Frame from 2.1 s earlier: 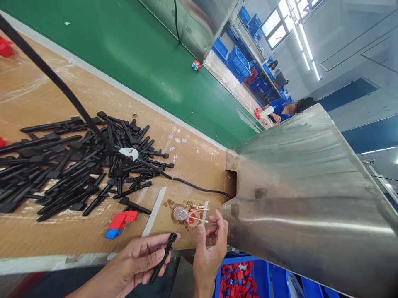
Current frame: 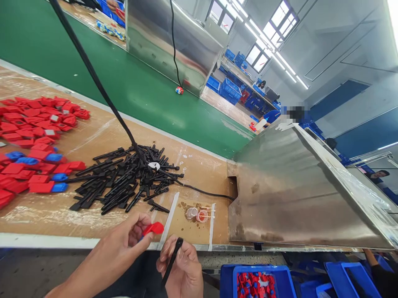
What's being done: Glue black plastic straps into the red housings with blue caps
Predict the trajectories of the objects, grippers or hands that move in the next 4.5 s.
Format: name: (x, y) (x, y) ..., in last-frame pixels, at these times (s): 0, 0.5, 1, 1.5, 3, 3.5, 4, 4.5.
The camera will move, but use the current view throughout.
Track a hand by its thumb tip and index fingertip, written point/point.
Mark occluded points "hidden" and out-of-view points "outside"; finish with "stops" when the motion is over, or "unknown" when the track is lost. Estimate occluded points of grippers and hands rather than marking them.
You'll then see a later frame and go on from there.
black plastic strap: (172, 261) (177, 250) (175, 257) (174, 261) (156, 271) (154, 272) (150, 274) (146, 274)
red housing with blue cap: (151, 231) (152, 247) (152, 259) (151, 254) (149, 248) (150, 250) (149, 253) (148, 254)
right hand: (179, 253)/(167, 255) (186, 240)/(176, 243) (184, 246)/(171, 251) (182, 251)/(168, 256) (158, 268)/(155, 272) (153, 269)/(154, 280) (148, 273)/(151, 284) (143, 274)/(146, 285)

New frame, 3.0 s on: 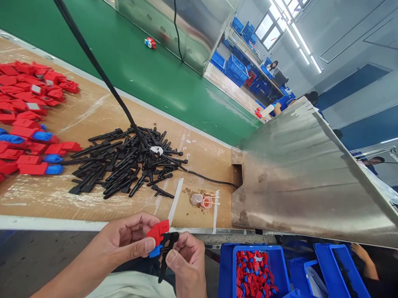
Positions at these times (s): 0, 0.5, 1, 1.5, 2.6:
black plastic strap: (166, 256) (164, 256) (160, 257) (156, 257) (153, 285)
red housing with blue cap: (158, 235) (159, 236) (157, 238) (157, 239) (163, 257)
left hand: (158, 238)/(161, 232) (160, 239)/(160, 232) (157, 239)/(158, 231) (158, 241)/(161, 232) (159, 247)/(150, 247)
right hand: (168, 255)/(164, 255) (163, 254)/(163, 262) (158, 258)/(161, 264) (153, 258)/(156, 266) (165, 281)/(152, 263)

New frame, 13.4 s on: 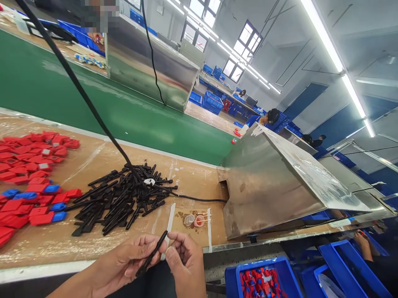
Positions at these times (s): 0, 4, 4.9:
black plastic strap: (152, 253) (177, 242) (175, 246)
left hand: (159, 241)/(162, 253) (182, 229)/(183, 233) (181, 234)/(182, 238)
right hand: (167, 249)/(163, 238) (197, 233)/(189, 235) (196, 240)/(187, 243)

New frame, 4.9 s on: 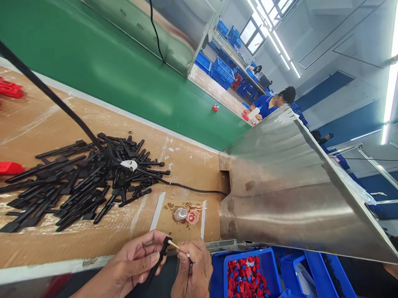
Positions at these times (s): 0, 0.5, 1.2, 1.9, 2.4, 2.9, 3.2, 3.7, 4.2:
black plastic strap: (158, 260) (157, 260) (162, 255) (178, 248) (179, 248) (177, 248) (176, 249) (176, 250) (156, 263)
cotton glue swab: (178, 248) (195, 240) (200, 216) (205, 215) (200, 229) (194, 229) (188, 236) (204, 220) (196, 215)
left hand: (167, 252)/(170, 245) (165, 253)/(168, 246) (169, 247)/(171, 242) (182, 242)/(183, 234) (182, 241)/(185, 235) (182, 242)/(186, 235) (183, 243)/(185, 237) (181, 245)/(185, 237) (155, 257)/(162, 244)
right hand: (187, 256)/(175, 254) (202, 243)/(193, 243) (208, 215)/(201, 220) (214, 212)/(208, 225) (210, 227)/(204, 238) (204, 228)/(196, 238) (196, 237)/(188, 240) (213, 220)/(205, 226) (209, 223)/(212, 217)

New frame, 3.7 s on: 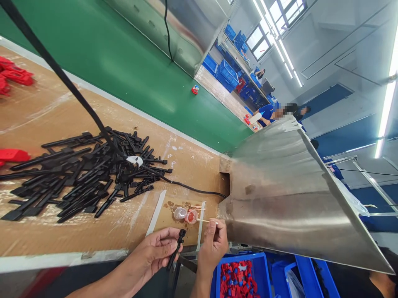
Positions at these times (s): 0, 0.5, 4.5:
black plastic strap: (176, 249) (156, 261) outside
cotton glue swab: (205, 221) (197, 216) (197, 216)
left hand: (182, 245)/(184, 237) (157, 254)/(163, 242) outside/(45, 279)
right hand: (212, 222)/(204, 227) (208, 224)/(211, 219) outside

